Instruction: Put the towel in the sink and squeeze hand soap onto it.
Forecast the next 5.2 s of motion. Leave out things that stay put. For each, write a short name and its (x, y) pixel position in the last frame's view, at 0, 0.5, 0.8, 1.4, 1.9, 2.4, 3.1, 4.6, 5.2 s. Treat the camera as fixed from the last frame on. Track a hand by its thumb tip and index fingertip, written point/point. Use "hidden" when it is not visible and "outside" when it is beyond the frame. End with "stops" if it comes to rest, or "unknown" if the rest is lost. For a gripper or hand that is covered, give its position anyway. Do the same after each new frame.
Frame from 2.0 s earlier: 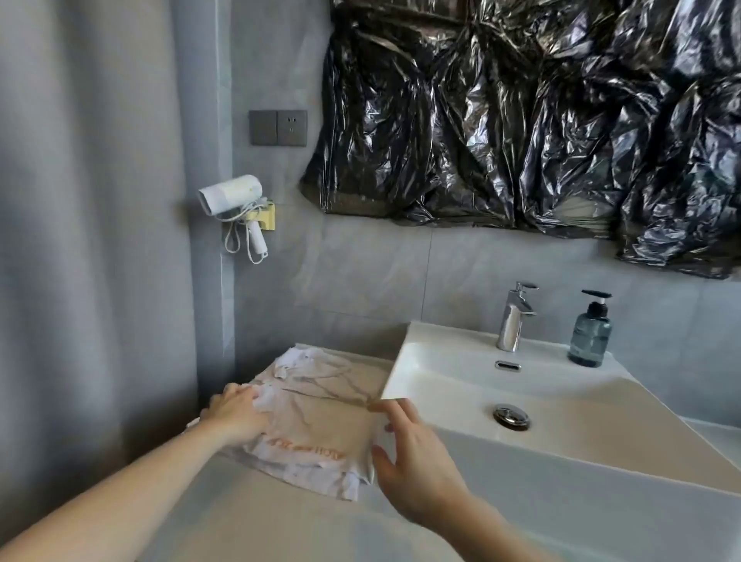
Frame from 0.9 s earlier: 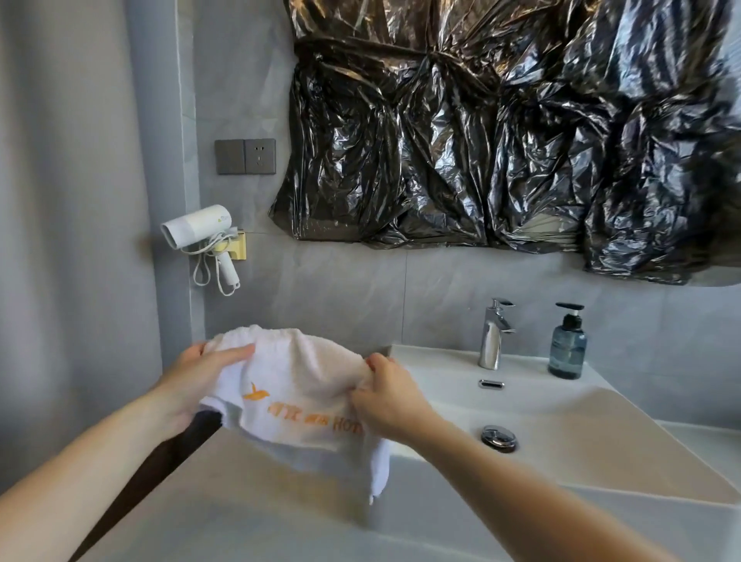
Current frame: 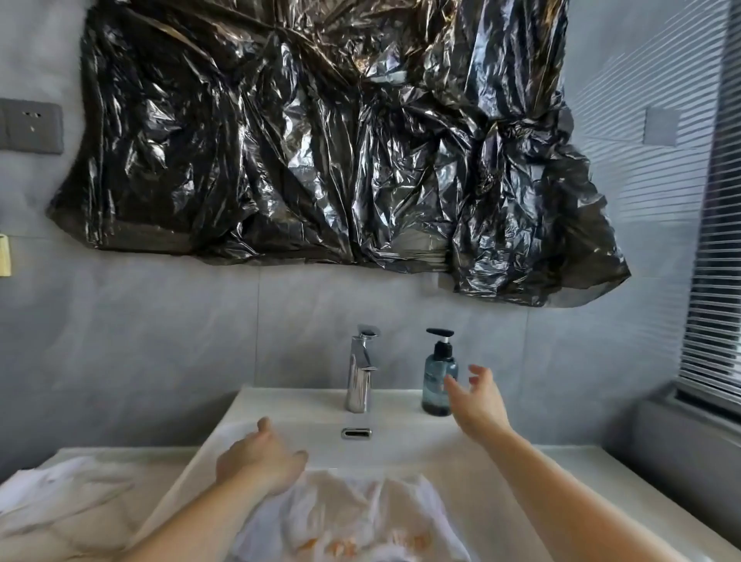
blue hand soap pump bottle: (439, 379) (437, 382) (434, 420) (413, 470) (407, 475) (404, 477) (407, 478) (413, 476) (413, 475)
left hand: (302, 449)/(264, 424) (302, 452)/(291, 435) (306, 466)/(307, 450) (298, 477)/(304, 470) stops
right hand: (445, 376)/(467, 369) (443, 322)/(428, 357) (441, 348)/(422, 386) (381, 401)/(381, 444) (369, 412)/(359, 433) (363, 412)/(352, 433) (372, 410)/(358, 431) (393, 403)/(378, 424) (391, 402)/(377, 421)

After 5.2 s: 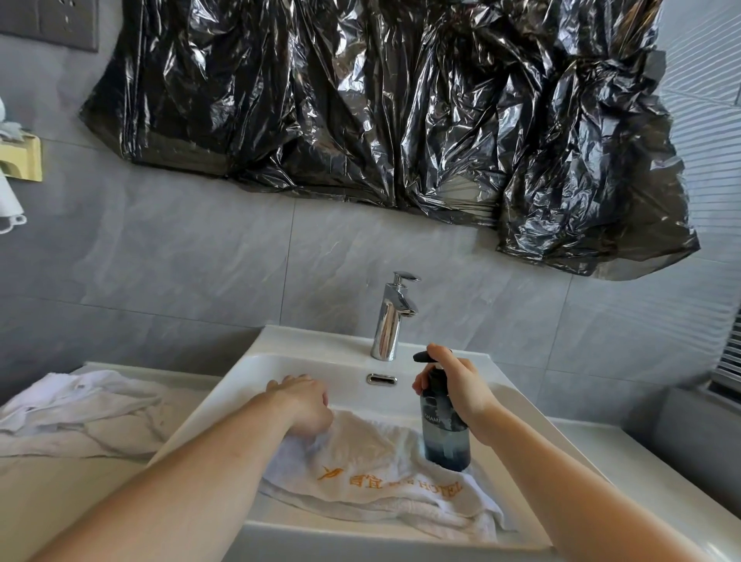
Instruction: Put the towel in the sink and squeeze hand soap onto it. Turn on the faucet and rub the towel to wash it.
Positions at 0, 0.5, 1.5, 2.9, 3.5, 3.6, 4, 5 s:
blue hand soap pump bottle: (443, 422) (443, 424) (472, 341) (461, 333) stops
left hand: (323, 411)/(326, 403) (323, 412)/(326, 406) (330, 406)/(338, 394) (349, 364)/(354, 345) (418, 275)/(415, 274) (416, 274)/(415, 273) (411, 273)/(411, 272) (395, 297)/(389, 290)
right hand: (427, 348)/(410, 365) (421, 346)/(409, 376) (474, 292)/(479, 300) (401, 441)/(423, 412) (415, 428)/(423, 426) (417, 435)/(424, 430) (419, 451)/(422, 445) (413, 427)/(409, 432)

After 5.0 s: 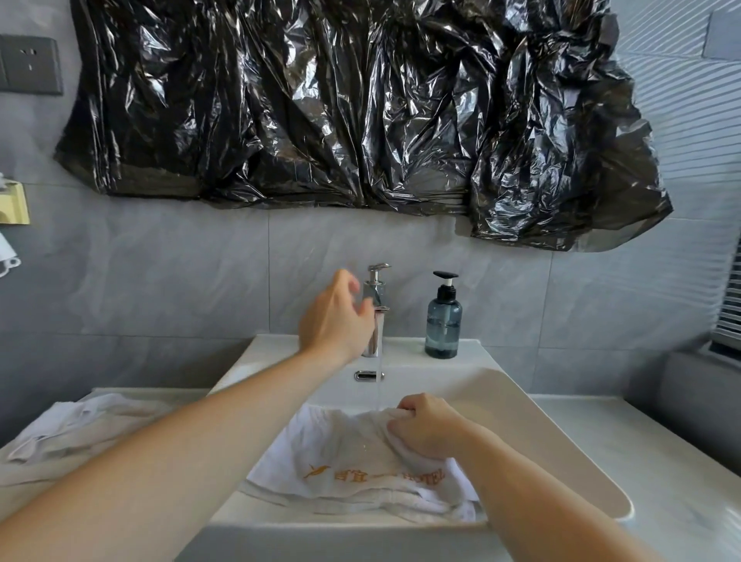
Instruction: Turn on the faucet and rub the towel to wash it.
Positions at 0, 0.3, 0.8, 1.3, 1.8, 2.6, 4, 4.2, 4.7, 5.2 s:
white towel with orange lettering: (359, 460) (366, 452) (384, 411) (371, 417) (374, 419) (388, 449) (381, 419) (377, 414) (382, 442) (367, 407)
left hand: (365, 296)/(359, 289) (341, 455)/(334, 419) (359, 340)/(365, 361) (390, 340)/(398, 356) (378, 326)/(395, 350) (349, 409)/(355, 408) (386, 336)/(381, 364) (363, 341)/(348, 352) (366, 414)/(359, 392) (352, 350)/(353, 358)
right hand: (397, 419)/(395, 424) (404, 390)/(401, 407) (411, 353)/(411, 365) (383, 341)/(391, 355) (388, 346)/(392, 358) (392, 420)/(398, 412) (385, 348)/(393, 368) (396, 353)/(404, 367) (388, 414)/(412, 393) (368, 359)/(381, 359)

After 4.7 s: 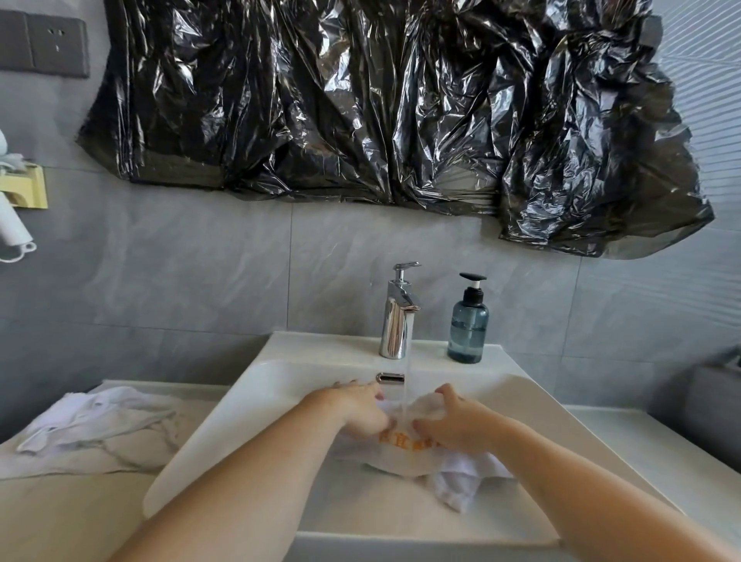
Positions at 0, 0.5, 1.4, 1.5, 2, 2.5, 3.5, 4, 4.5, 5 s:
white towel with orange lettering: (411, 448) (400, 410) (407, 408) (410, 401) (402, 425) (411, 430) (412, 415) (411, 451) (404, 422) (410, 414)
left hand: (392, 418)/(381, 395) (377, 350)/(377, 359) (382, 346)/(374, 354) (385, 341)/(377, 346) (374, 416)/(370, 404) (395, 353)/(398, 376) (382, 343)/(368, 367) (383, 421)/(369, 421) (393, 344)/(383, 369) (406, 342)/(400, 369)
right hand: (415, 419)/(437, 398) (400, 360)/(413, 361) (432, 375)/(440, 370) (446, 368)/(455, 368) (420, 415)/(425, 400) (396, 362)/(399, 363) (435, 345)/(429, 350) (406, 423)/(421, 409) (397, 366)/(401, 365) (418, 354)/(418, 359)

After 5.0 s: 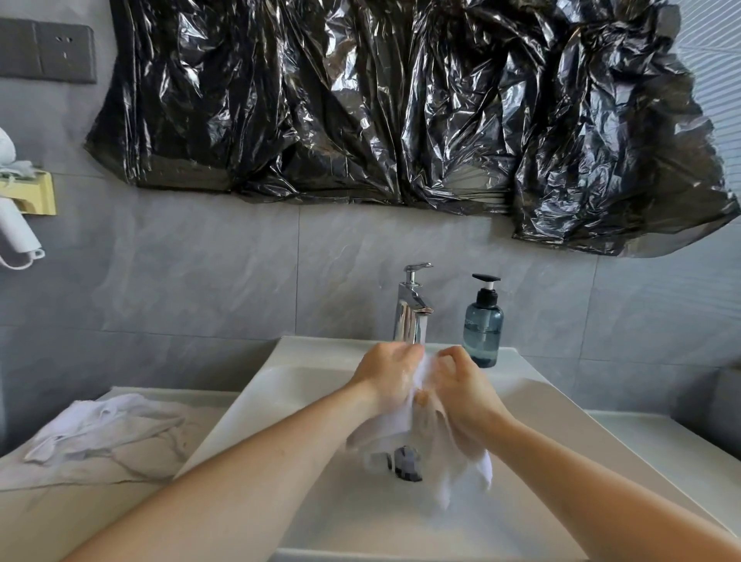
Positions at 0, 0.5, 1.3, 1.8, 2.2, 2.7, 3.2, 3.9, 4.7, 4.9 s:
white towel with orange lettering: (425, 421) (428, 425) (420, 429) (420, 451) (422, 424) (431, 425) (420, 432) (424, 404) (426, 408) (423, 395)
left hand: (419, 345)/(414, 373) (415, 341)/(404, 369) (404, 358)/(386, 368) (404, 403)/(389, 414) (417, 351)/(414, 378) (426, 343)/(411, 368) (389, 390)/(387, 372) (402, 349)/(412, 374) (408, 347)/(408, 358) (396, 339)/(389, 363)
right hand: (432, 358)/(432, 363) (441, 362)/(433, 367) (461, 367)/(452, 361) (422, 426)/(443, 428) (416, 360)/(430, 376) (444, 361)/(446, 380) (442, 404)/(440, 380) (426, 363)/(435, 380) (431, 356)/(429, 376) (439, 355)/(436, 375)

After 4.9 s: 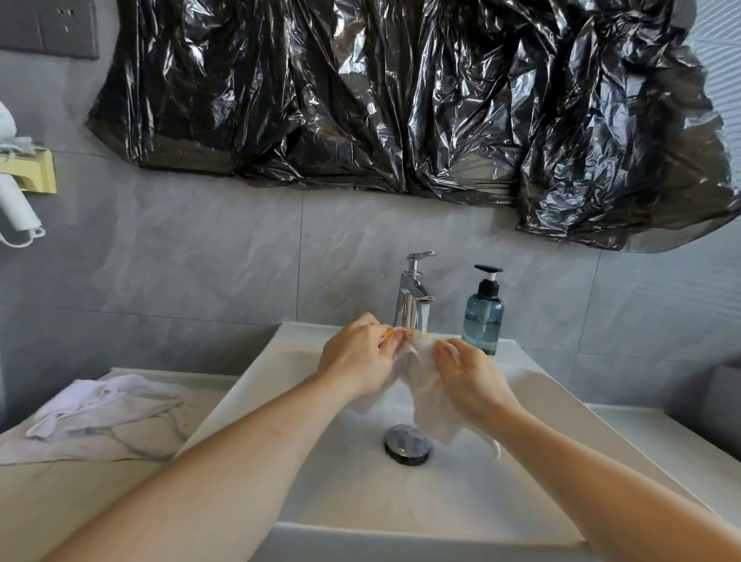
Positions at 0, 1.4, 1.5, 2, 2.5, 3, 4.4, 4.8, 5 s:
white towel with orange lettering: (423, 382) (427, 379) (430, 384) (419, 398) (416, 376) (404, 417) (418, 370) (405, 418) (406, 425)
left hand: (397, 327)/(389, 351) (427, 319)/(431, 337) (420, 322)/(427, 336) (432, 325)/(428, 347) (374, 334)/(373, 341) (397, 401)/(390, 406) (391, 324)/(383, 347) (399, 366)/(387, 378) (396, 397)/(382, 411)
right hand: (440, 343)/(436, 363) (444, 330)/(451, 340) (442, 331)/(449, 345) (426, 329)/(430, 347) (455, 361)/(432, 364) (421, 416)/(431, 399) (469, 356)/(467, 351) (429, 399)/(443, 381) (429, 415)/(438, 404)

